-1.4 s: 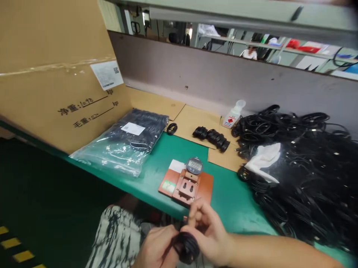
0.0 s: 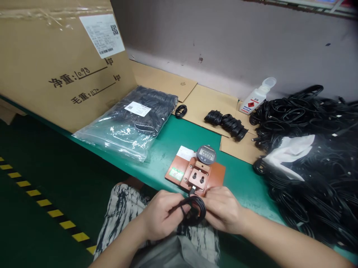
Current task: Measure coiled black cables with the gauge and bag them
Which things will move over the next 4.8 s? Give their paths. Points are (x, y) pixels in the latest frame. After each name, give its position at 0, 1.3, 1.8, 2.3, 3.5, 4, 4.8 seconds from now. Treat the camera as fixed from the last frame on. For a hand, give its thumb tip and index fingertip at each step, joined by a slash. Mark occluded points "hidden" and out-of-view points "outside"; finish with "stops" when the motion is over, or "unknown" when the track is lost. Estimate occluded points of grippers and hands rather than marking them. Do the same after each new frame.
coiled black cable: (193, 210) (192, 204) (192, 202) (192, 202) (190, 211) (196, 238) (203, 238)
left hand: (186, 205)/(175, 217) (188, 200)/(180, 212) (189, 198)/(180, 211) (189, 198)/(179, 211) (188, 205)/(181, 219) (202, 236)/(198, 267) (184, 218)/(211, 230)
right hand: (200, 208)/(192, 205) (200, 201)/(195, 205) (201, 202)/(201, 209) (202, 200)/(203, 209) (204, 210)/(198, 211) (210, 246)/(192, 221) outside/(216, 233)

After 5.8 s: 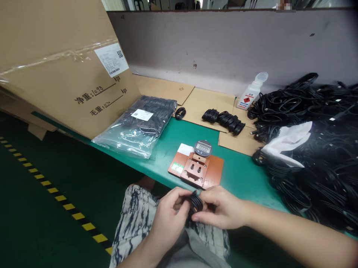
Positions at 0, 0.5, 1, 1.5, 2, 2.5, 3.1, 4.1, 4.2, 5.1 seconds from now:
coiled black cable: (194, 203) (193, 201) (193, 202) (192, 199) (193, 195) (194, 194) (194, 191) stops
left hand: (187, 200)/(193, 198) (185, 203)/(188, 202) (187, 201)/(194, 195) (185, 200)/(184, 193) (186, 196)/(194, 189) (188, 194)/(195, 188) (190, 190)/(195, 185) (192, 188)/(194, 185) stops
right hand: (195, 223)/(211, 217) (198, 212)/(207, 214) (199, 211)/(208, 216) (196, 212)/(192, 202) (198, 204)/(196, 197) (198, 202)/(195, 195) (198, 199)/(195, 193) (198, 198)/(199, 196) stops

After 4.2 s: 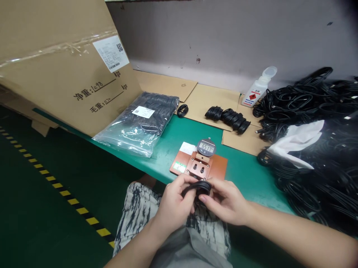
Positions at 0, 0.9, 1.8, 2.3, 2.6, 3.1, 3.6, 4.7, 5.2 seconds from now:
coiled black cable: (197, 189) (197, 189) (196, 198) (196, 200) (196, 201) (194, 206) (186, 215) (184, 226) (190, 222)
left hand: (195, 188)/(197, 185) (195, 188)/(196, 184) (193, 200)/(198, 196) (193, 209)/(196, 201) (193, 208)/(197, 204) (192, 215)/(194, 206) (186, 193)/(199, 198) outside/(191, 192) (209, 254)/(194, 197)
right hand: (201, 198)/(202, 197) (201, 198)/(202, 196) (201, 205)/(202, 204) (200, 210)/(202, 204) (199, 213)/(200, 205) (202, 212)/(196, 195) (200, 209)/(195, 197) (203, 202)/(199, 198) (200, 232)/(191, 225)

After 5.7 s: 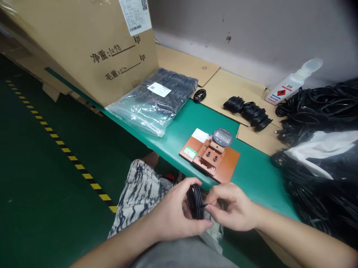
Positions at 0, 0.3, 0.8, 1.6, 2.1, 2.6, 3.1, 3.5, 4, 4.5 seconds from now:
coiled black cable: (196, 203) (195, 209) (191, 203) (188, 203) (198, 211) (200, 207) (198, 207) (192, 205) (191, 207) (185, 199)
left hand: (211, 226)/(202, 188) (206, 233)/(204, 194) (204, 232)/(198, 184) (179, 173)/(199, 197) (188, 178)/(214, 203) (214, 238)/(207, 188) (211, 232)/(202, 183) (201, 212)/(199, 181) (200, 216)/(199, 190) (197, 207)/(194, 185)
right hand: (207, 210)/(210, 214) (205, 205)/(212, 212) (204, 207)/(205, 209) (205, 206)/(197, 202) (204, 212)/(202, 216) (208, 211)/(211, 216) (207, 204)/(207, 205) (203, 207)/(197, 202) (201, 207)/(202, 212) (204, 203)/(201, 203)

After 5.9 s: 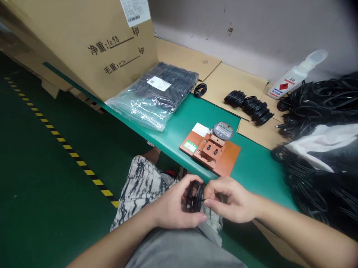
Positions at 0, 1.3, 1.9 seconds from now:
coiled black cable: (194, 197) (193, 194) (180, 195)
left hand: (205, 220)/(202, 184) (207, 214)/(201, 181) (172, 177)/(204, 183)
right hand: (206, 204)/(213, 208) (205, 200)/(212, 204) (203, 199)/(208, 202)

